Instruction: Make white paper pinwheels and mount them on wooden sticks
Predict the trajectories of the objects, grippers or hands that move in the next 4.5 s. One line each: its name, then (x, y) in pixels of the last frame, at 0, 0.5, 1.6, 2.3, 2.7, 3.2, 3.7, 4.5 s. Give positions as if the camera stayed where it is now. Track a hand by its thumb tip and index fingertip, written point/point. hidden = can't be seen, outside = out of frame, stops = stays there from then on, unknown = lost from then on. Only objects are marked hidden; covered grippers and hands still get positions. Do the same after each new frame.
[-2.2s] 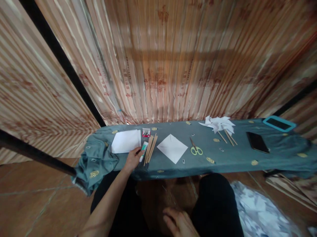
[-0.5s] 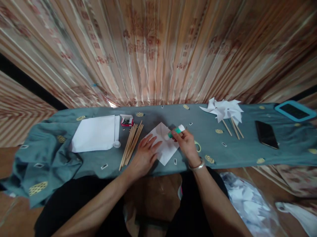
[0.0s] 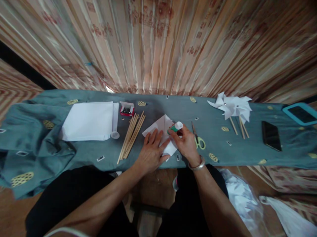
left hand: (168, 156)/(170, 140) (169, 156)/(169, 141) (169, 156)/(169, 141) (169, 156)/(169, 140) (169, 156)/(169, 140) (169, 157)/(169, 141) (169, 157)/(169, 141) (121, 137)/(124, 125)
right hand: (169, 131)/(172, 129) (166, 132)/(170, 131) (164, 133)/(167, 130) (164, 136)/(168, 134) (165, 136)/(169, 134) (167, 137)/(169, 133) (166, 136)/(168, 131) (176, 123)/(174, 126)

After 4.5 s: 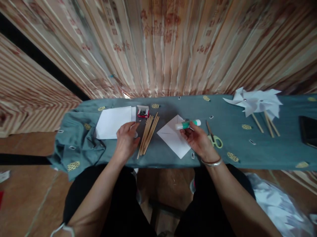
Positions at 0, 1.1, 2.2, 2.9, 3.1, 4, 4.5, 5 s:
green and white glue stick: (188, 124) (174, 136) (145, 129) (139, 130) stops
white glue stick cap: (135, 134) (158, 139) (135, 136) (132, 136) stops
white paper square with diagonal cuts: (178, 135) (178, 135) (178, 135) (182, 133) (183, 131) stops
left hand: (139, 135)/(141, 125) (162, 143)/(162, 134) (141, 137)/(141, 133) (171, 151)/(176, 144) (175, 149)/(178, 142) (176, 144)/(177, 144) (176, 140)/(175, 141) (176, 138)/(175, 140)
right hand: (189, 121)/(188, 124) (179, 134)/(177, 135) (177, 140)/(174, 135) (190, 150)/(184, 140) (191, 150)/(185, 140) (184, 154)/(182, 143) (182, 149)/(181, 139) (181, 149)/(180, 138)

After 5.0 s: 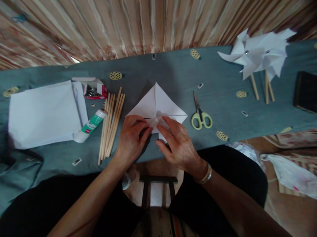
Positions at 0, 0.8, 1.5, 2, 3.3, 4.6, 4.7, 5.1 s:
white paper square with diagonal cuts: (157, 116) (156, 117) (156, 116) (155, 117) (155, 122) (152, 125) stops
left hand: (151, 127)/(150, 129) (151, 127)/(150, 130) (152, 128)/(150, 131) (150, 129)/(151, 127) (145, 131)/(150, 127) (138, 130)/(141, 127) (139, 129)/(143, 127) (141, 129)/(146, 124)
right hand: (158, 141)/(156, 126) (156, 140)/(156, 125) (154, 136)/(154, 122) (159, 130)/(149, 120) (179, 118)/(173, 106) (176, 128)/(170, 121) stops

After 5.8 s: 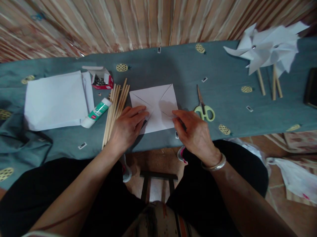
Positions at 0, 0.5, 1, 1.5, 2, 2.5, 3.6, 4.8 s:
left hand: (145, 118)/(150, 115) (145, 119)/(151, 116) (145, 119)/(152, 117) (146, 119)/(152, 116) (145, 118)/(150, 115) (150, 121)/(152, 115) (140, 119)/(148, 107) (150, 128)/(151, 129)
right hand: (176, 120)/(169, 114) (166, 119)/(159, 111) (161, 117)/(153, 110) (160, 116)/(152, 113) (156, 116)/(146, 114) (160, 113)/(151, 111) (163, 107)/(158, 98) (178, 126)/(164, 116)

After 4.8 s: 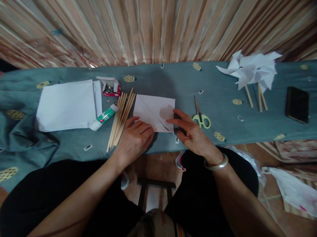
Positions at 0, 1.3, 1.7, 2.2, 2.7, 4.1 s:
right hand: (178, 131)/(166, 122) (162, 131)/(157, 127) (161, 132)/(157, 128) (161, 131)/(156, 128) (161, 128)/(153, 121) (158, 125)/(149, 122)

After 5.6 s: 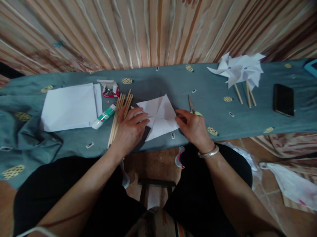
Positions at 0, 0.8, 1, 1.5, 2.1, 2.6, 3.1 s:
left hand: (145, 124)/(151, 124) (160, 138)/(161, 135) (159, 138)/(161, 136) (156, 138)/(158, 136) (156, 137)/(162, 129) (157, 138)/(161, 133) (157, 138)/(160, 132)
right hand: (177, 118)/(174, 111) (177, 127)/(175, 124) (179, 127)/(171, 124) (169, 130)/(165, 127) (165, 126)/(164, 128) stops

